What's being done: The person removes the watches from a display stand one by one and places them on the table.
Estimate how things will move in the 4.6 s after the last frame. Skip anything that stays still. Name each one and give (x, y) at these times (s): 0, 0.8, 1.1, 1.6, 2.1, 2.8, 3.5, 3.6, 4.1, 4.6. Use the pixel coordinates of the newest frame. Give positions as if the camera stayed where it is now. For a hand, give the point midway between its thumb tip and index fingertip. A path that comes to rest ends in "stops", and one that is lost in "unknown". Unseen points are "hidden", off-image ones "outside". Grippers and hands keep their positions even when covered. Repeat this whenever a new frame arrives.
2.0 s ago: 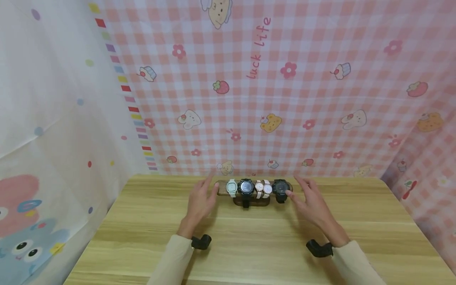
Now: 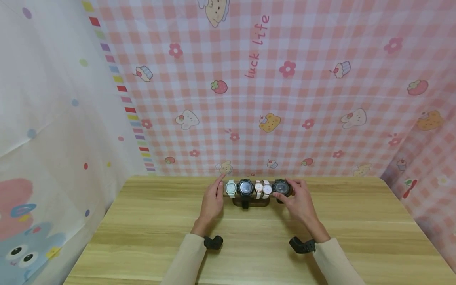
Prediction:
black digital sports watch: (281, 188) (288, 189) (290, 190) (296, 192) (302, 199) (298, 212) (292, 223) (291, 225) (289, 230) (288, 231)
right hand: (277, 184) (283, 183) (284, 184) (289, 186) (293, 194) (289, 206) (282, 216) (281, 218) (280, 223) (278, 224)

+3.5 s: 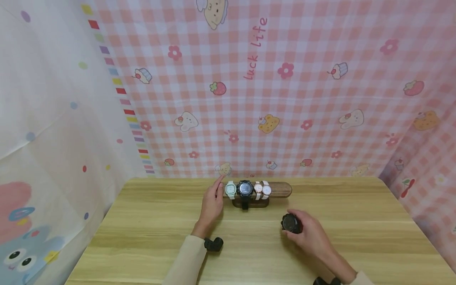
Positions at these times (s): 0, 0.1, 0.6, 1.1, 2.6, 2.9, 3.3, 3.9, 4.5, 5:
black digital sports watch: (291, 223) (291, 225) (289, 230) (288, 232) stops
right hand: (282, 217) (281, 218) (280, 224) (278, 224) (275, 217) (278, 205) (277, 190) (269, 183) (262, 186) (260, 185)

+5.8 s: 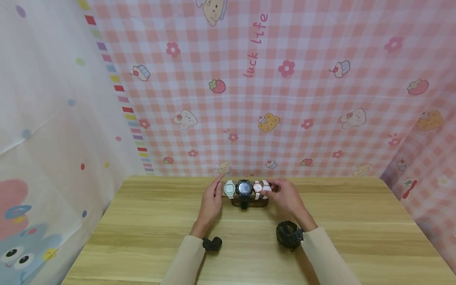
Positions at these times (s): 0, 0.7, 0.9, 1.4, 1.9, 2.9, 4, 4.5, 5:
white-faced watch with pale strap: (266, 188) (270, 188) (271, 188) (277, 189) (283, 188) (288, 188) (298, 194) (292, 198) (282, 206)
right hand: (260, 185) (265, 185) (266, 186) (273, 186) (278, 186) (283, 185) (291, 188) (285, 193) (273, 202)

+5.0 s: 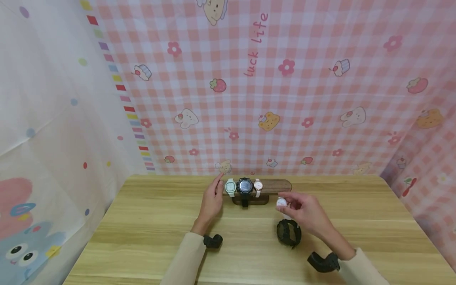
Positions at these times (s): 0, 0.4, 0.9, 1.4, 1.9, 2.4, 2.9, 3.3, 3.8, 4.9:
white-faced watch with pale strap: (282, 204) (273, 210) (264, 220) (260, 224) (258, 226) (256, 230) (256, 231) (255, 232) (255, 232) (264, 233)
right hand: (274, 200) (264, 207) (257, 215) (253, 220) (252, 221) (250, 226) (248, 229) (247, 232) (248, 228) (260, 191)

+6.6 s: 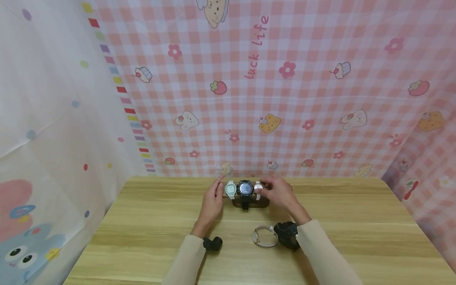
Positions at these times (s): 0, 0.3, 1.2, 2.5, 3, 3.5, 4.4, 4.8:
rose-gold watch with white strap: (258, 188) (259, 188) (259, 188) (267, 188) (272, 189) (278, 188) (287, 188) (289, 188)
right hand: (254, 185) (254, 185) (254, 185) (261, 185) (266, 185) (272, 184) (282, 182) (284, 183)

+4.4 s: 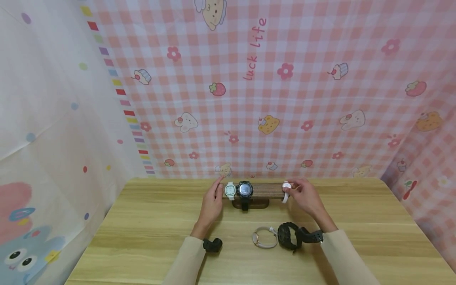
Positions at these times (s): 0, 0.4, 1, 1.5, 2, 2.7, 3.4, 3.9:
rose-gold watch with white strap: (286, 188) (288, 189) (292, 188) (295, 187) (295, 190) (284, 195) (267, 205) (257, 211)
right hand: (281, 183) (283, 183) (287, 184) (290, 182) (288, 185) (277, 190) (261, 200) (251, 207)

